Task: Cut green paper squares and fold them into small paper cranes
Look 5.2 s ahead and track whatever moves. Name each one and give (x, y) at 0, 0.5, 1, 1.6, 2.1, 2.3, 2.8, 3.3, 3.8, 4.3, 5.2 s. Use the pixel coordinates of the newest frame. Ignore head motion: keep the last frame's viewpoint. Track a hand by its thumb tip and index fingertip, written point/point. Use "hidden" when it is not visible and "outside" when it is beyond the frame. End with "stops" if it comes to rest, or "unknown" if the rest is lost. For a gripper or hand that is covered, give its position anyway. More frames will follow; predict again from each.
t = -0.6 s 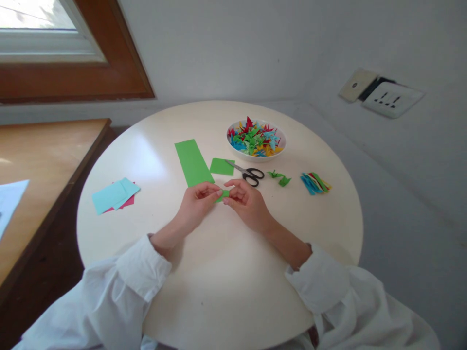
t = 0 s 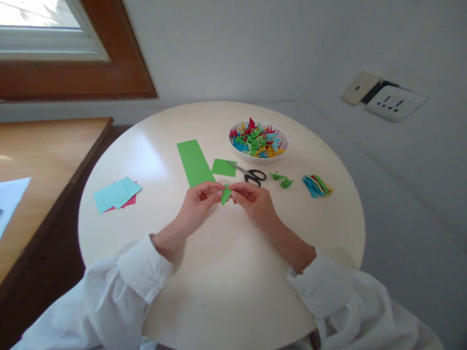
left hand: (227, 193)/(226, 191) (224, 190)/(226, 189) (229, 196)/(230, 193) (232, 196)/(229, 192) (229, 193)/(224, 194) (228, 193)/(222, 195) (227, 195)/(227, 196) (226, 194)/(229, 186) (229, 194)/(229, 189) (228, 194)/(224, 199) (233, 203)/(227, 212)
right hand: (229, 195)/(228, 189) (228, 199)/(227, 187) (234, 196)/(231, 191) (234, 193)/(233, 190) (230, 196)/(231, 194) (229, 195)/(231, 195) (231, 195)/(229, 193) (233, 194)/(229, 183) (229, 193)/(227, 187) (227, 196)/(228, 193) (224, 198)/(231, 201)

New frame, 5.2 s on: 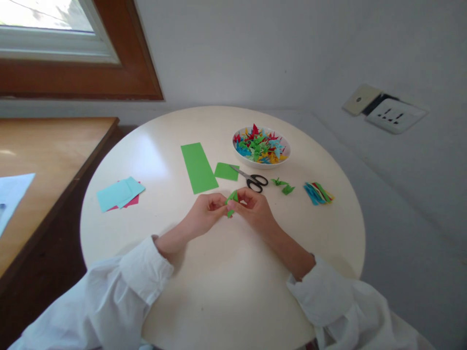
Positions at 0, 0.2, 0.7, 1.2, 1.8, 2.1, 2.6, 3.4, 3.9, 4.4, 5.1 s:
partly folded green paper crane: (232, 201) (234, 202) (234, 197) (228, 195) (228, 195) (228, 193) (230, 191) (231, 189) (230, 190) (229, 186) (226, 196)
left hand: (235, 207)/(229, 216) (236, 210)/(233, 215) (234, 201)/(225, 195) (226, 194)/(224, 194) (232, 201)/(230, 197) (232, 199)/(230, 198) (230, 196)/(227, 196) (229, 193)/(227, 197) (235, 192)/(218, 192) (236, 192)/(229, 183) (234, 202)/(232, 204)
right hand: (227, 202)/(234, 205) (227, 201)/(236, 209) (240, 190)/(242, 203) (232, 199)/(231, 190) (234, 198)/(234, 198) (233, 196)/(233, 198) (234, 194)/(232, 198) (234, 195)/(231, 196) (235, 193)/(241, 194) (237, 189)/(248, 186) (234, 198)/(230, 194)

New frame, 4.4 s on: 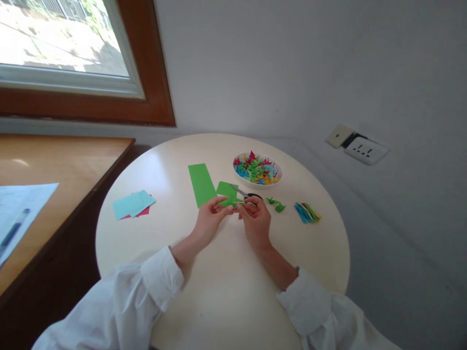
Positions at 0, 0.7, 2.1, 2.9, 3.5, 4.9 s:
partly folded green paper crane: (230, 201) (227, 211) (229, 217) (227, 217) (229, 215) (230, 212)
left hand: (235, 207)/(230, 199) (234, 215)/(231, 218) (235, 217)/(226, 218) (234, 213)/(230, 217) (235, 214)/(227, 216) (231, 217)/(230, 218)
right hand: (237, 204)/(246, 202) (234, 212)/(230, 208) (230, 222)/(232, 210) (229, 220)/(231, 220) (230, 217)/(232, 219) (232, 217)/(234, 217)

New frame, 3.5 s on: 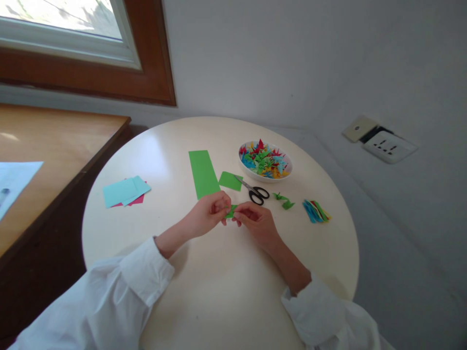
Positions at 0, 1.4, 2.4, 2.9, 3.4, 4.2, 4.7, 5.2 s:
left hand: (239, 211)/(230, 211) (234, 212)/(233, 213) (233, 209)/(229, 219) (240, 213)/(231, 223) (239, 214)/(234, 225) (234, 205)/(233, 206) stops
right hand: (233, 213)/(235, 214) (235, 212)/(237, 212) (234, 211)/(241, 199) (236, 205)/(242, 224) (238, 206)/(240, 223) (237, 208)/(236, 209) (233, 211)/(231, 209) (237, 210)/(235, 210)

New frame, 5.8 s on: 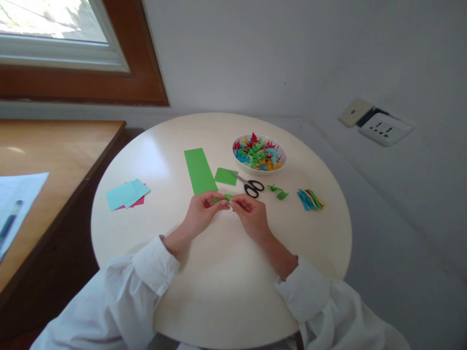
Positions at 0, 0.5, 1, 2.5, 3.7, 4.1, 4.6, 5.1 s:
partly folded green paper crane: (225, 198) (225, 199) (226, 200) (225, 202) (223, 209) (226, 201) stops
right hand: (230, 203)/(230, 203) (229, 204)/(230, 204) (228, 204)/(233, 203) (228, 204)/(231, 207) (223, 212)/(221, 209) (229, 204)/(230, 203) stops

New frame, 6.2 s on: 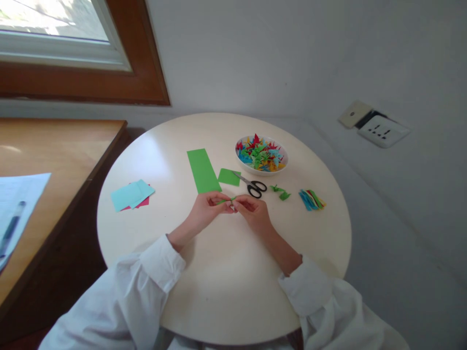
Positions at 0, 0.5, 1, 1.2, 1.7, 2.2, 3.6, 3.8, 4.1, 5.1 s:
right hand: (233, 203)/(233, 205) (233, 203)/(233, 204) (232, 205)/(233, 206) (231, 206)/(232, 207) (231, 206)/(236, 199) (235, 204)/(235, 191) (232, 202)/(230, 202) stops

